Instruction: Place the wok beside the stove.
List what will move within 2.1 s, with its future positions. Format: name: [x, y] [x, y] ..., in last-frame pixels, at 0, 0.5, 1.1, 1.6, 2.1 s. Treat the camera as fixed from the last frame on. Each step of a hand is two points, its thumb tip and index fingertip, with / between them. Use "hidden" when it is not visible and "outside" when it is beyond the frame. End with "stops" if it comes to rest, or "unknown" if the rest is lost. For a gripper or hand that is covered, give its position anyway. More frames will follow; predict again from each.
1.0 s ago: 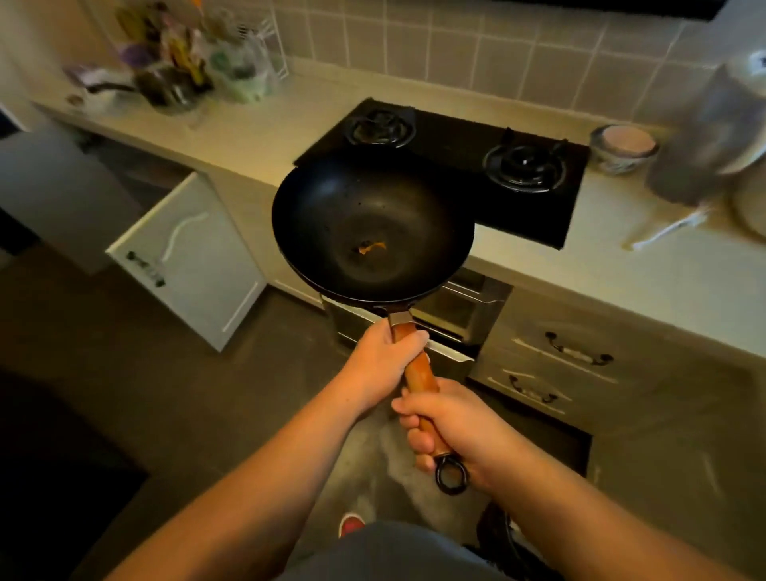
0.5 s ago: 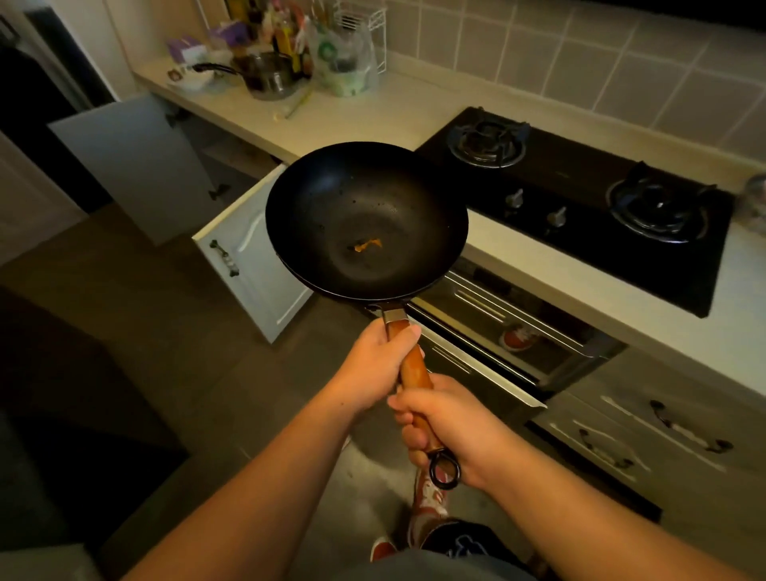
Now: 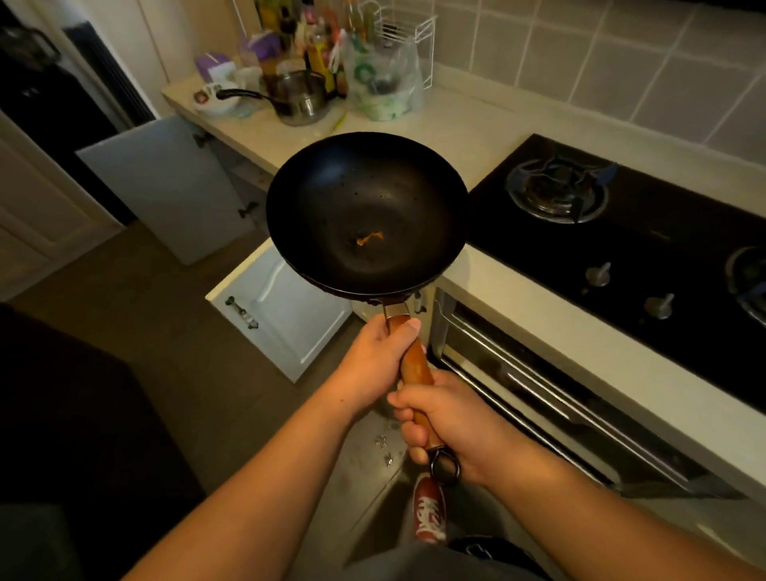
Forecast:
black wok with wooden handle: [367, 218] [348, 137] [381, 92] [421, 100] [428, 95]
left hand: [417, 319]/[419, 332] [387, 220]/[388, 236] [377, 161]/[384, 180] [404, 161]/[405, 176] [403, 149]/[407, 166]
right hand: [387, 398]/[398, 400] [355, 269]/[360, 270] [330, 183]/[330, 186] [360, 174]/[358, 175] [358, 157]/[356, 155]

